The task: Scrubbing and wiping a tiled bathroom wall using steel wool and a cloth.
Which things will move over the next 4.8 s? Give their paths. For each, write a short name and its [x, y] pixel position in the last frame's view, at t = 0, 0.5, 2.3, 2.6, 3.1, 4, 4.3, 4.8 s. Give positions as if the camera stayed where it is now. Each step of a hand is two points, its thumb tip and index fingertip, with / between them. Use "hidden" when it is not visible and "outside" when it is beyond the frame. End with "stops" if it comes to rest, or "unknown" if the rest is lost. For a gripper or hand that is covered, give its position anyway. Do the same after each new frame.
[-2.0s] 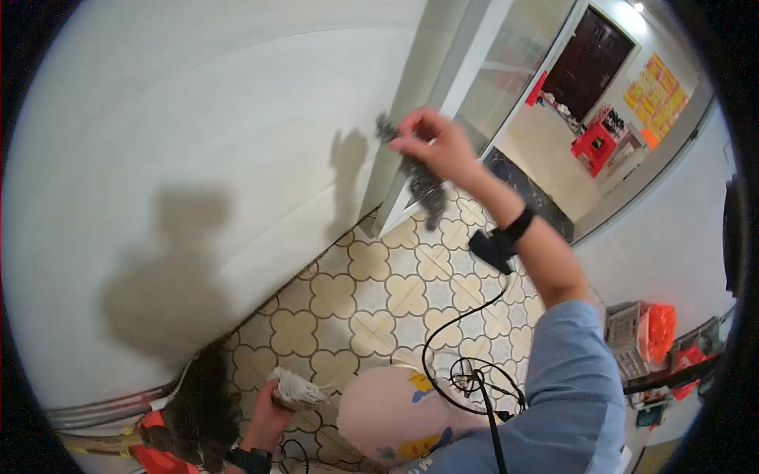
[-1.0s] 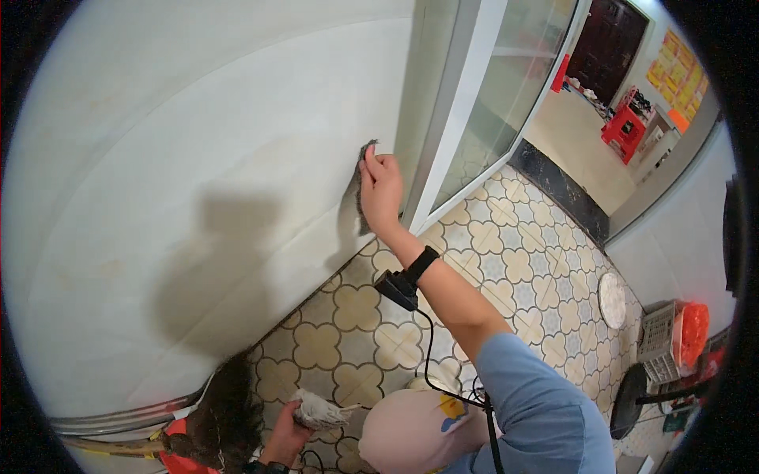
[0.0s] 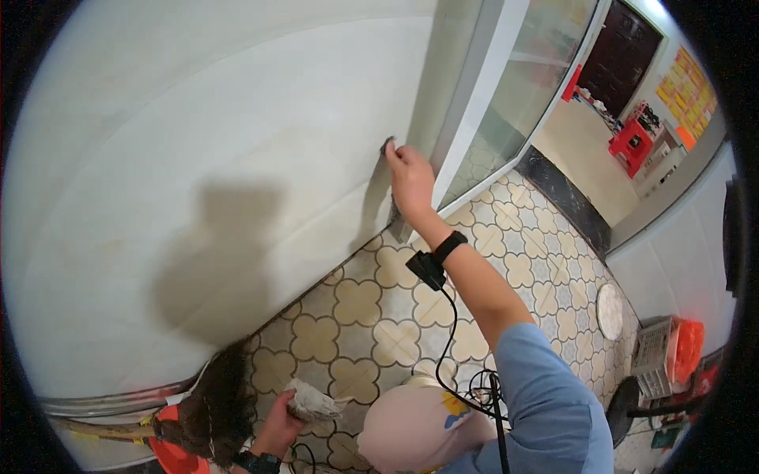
gray steel wool scrubber: [385, 150] [381, 147] [343, 204] [298, 249] [325, 235] [336, 183] [291, 192] [284, 184]
left hand: [290, 389]/[300, 387] [292, 391]/[299, 386] [301, 393]/[311, 390] [303, 393]/[312, 389] stops
right hand: [393, 164]/[387, 146] [390, 159]/[383, 142] [339, 216]/[336, 194] [316, 228]/[307, 209] [335, 224]/[324, 194] [351, 168]/[340, 132] [304, 191]/[283, 171] [300, 193]/[272, 163]

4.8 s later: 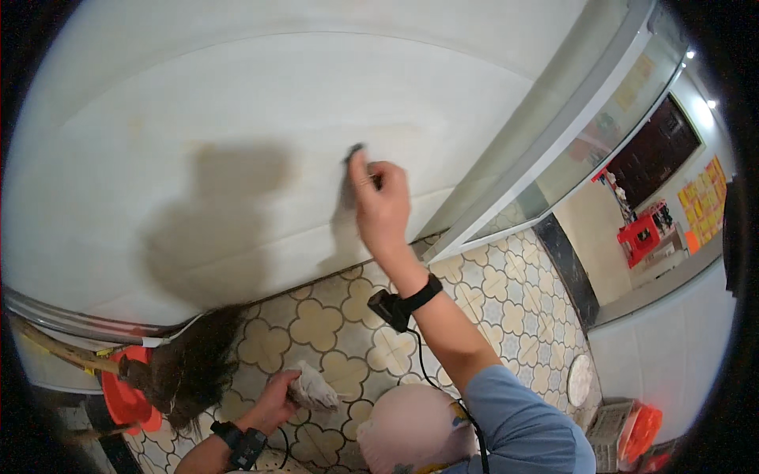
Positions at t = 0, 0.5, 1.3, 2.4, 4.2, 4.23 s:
gray steel wool scrubber: [365, 169] [390, 177] [425, 163] [391, 131] [424, 150] [420, 114]
right hand: [373, 184]/[365, 146] [396, 163]/[391, 127] [431, 137]/[439, 112] [406, 152]/[398, 119] [442, 126]/[436, 86] [434, 130]/[424, 91]

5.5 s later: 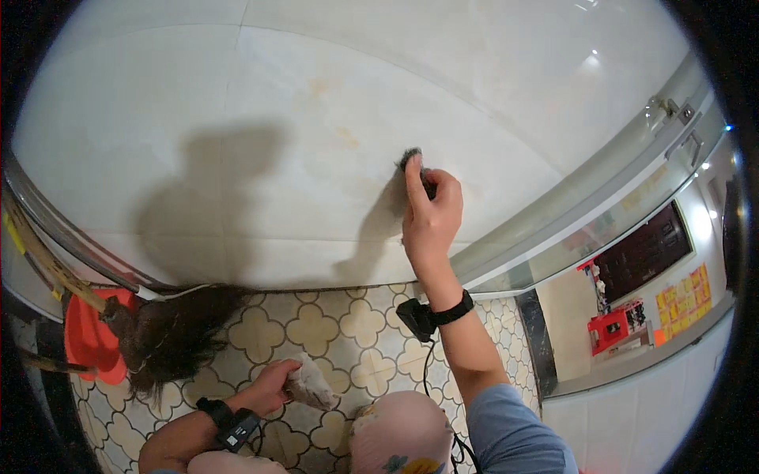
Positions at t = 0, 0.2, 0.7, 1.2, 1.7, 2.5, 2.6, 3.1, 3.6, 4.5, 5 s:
gray steel wool scrubber: [421, 175] [430, 210] [393, 186] [415, 169] [401, 139] [382, 147] [402, 136] [424, 95] [436, 94] [512, 191] [522, 176]
right hand: [416, 188]/[410, 159] [428, 217]/[420, 191] [392, 199]/[378, 170] [411, 186]/[396, 151] [400, 159]/[384, 120] [381, 158]/[367, 132] [402, 154]/[387, 117] [441, 124]/[427, 78] [450, 122]/[438, 79] [538, 164]/[549, 140] [544, 155]/[554, 129]

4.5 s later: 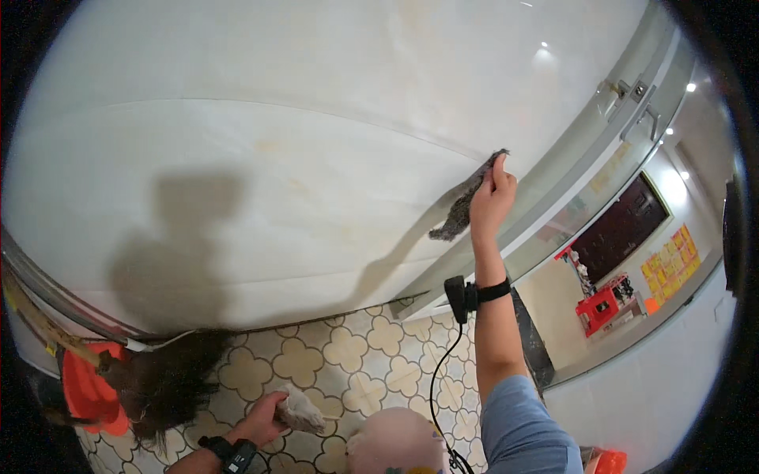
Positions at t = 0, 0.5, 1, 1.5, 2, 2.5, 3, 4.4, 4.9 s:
gray steel wool scrubber: [465, 204] [472, 188] [485, 174] [503, 165] [501, 170] [487, 211] [453, 178] [401, 127] [340, 123]
crumpled white cloth: [300, 410] [295, 407] [307, 358] [413, 295] [400, 334] [402, 332] [396, 327] [387, 323] [382, 318]
left hand: [283, 394]/[294, 396] [278, 390]/[288, 393] [291, 342]/[298, 336] [401, 271]/[400, 262] [395, 312]/[384, 297] [393, 312]/[388, 296] [384, 306]/[374, 291] [378, 300]/[368, 284] [376, 293]/[366, 281]
right hand: [487, 173]/[495, 148] [492, 164]/[498, 137] [501, 148]/[500, 121] [521, 137]/[525, 111] [514, 144]/[515, 117] [496, 186]/[499, 164] [460, 164]/[464, 133] [413, 151]/[387, 113] [350, 155]/[312, 115]

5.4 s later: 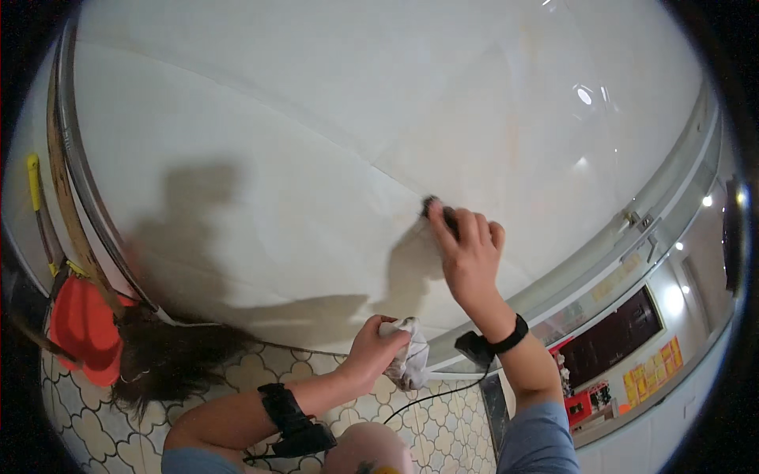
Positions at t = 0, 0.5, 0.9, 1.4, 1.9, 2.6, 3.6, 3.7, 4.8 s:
gray steel wool scrubber: [445, 214] [461, 183] [467, 169] [360, 106] [348, 142] [349, 138] [305, 108] [312, 121] [315, 216]
crumpled white cloth: [407, 353] [409, 356] [408, 357] [409, 355] [405, 351] [406, 352] [402, 353] [401, 351] [371, 352]
left hand: [407, 334]/[397, 326] [412, 338]/[401, 328] [411, 338]/[401, 330] [411, 337]/[402, 330] [406, 332]/[396, 324] [406, 332]/[397, 326] [403, 333]/[393, 323] [403, 331]/[393, 321] [372, 331]/[364, 326]
right hand: [449, 233]/[434, 202] [461, 206]/[453, 165] [466, 193]/[456, 153] [377, 142]/[345, 98] [358, 168]/[338, 126] [359, 165]/[343, 126] [330, 147]/[317, 105] [342, 157]/[325, 116] [335, 246]/[315, 209]

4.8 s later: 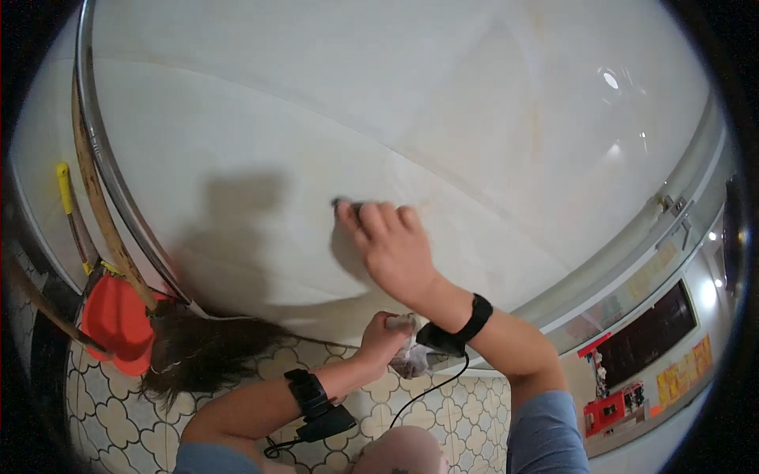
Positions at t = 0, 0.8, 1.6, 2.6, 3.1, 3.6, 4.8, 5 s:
gray steel wool scrubber: [349, 209] [386, 200] [408, 211] [447, 278] [407, 385] [417, 397] [415, 430] [417, 430]
crumpled white cloth: [407, 347] [404, 346] [404, 348] [394, 348] [378, 207] [412, 174] [456, 296] [511, 285]
left hand: [408, 326]/[400, 321] [403, 327]/[396, 321] [403, 327]/[396, 324] [396, 329]/[386, 322] [379, 216]/[400, 183] [409, 195]/[433, 159] [448, 312]/[467, 310] [506, 298]/[523, 298]
right hand: [369, 238]/[348, 201] [397, 228]/[373, 193] [408, 237]/[393, 200] [453, 297]/[448, 274] [407, 356]/[406, 338] [416, 365]/[417, 349] [415, 395]/[418, 383] [417, 395]/[420, 384]

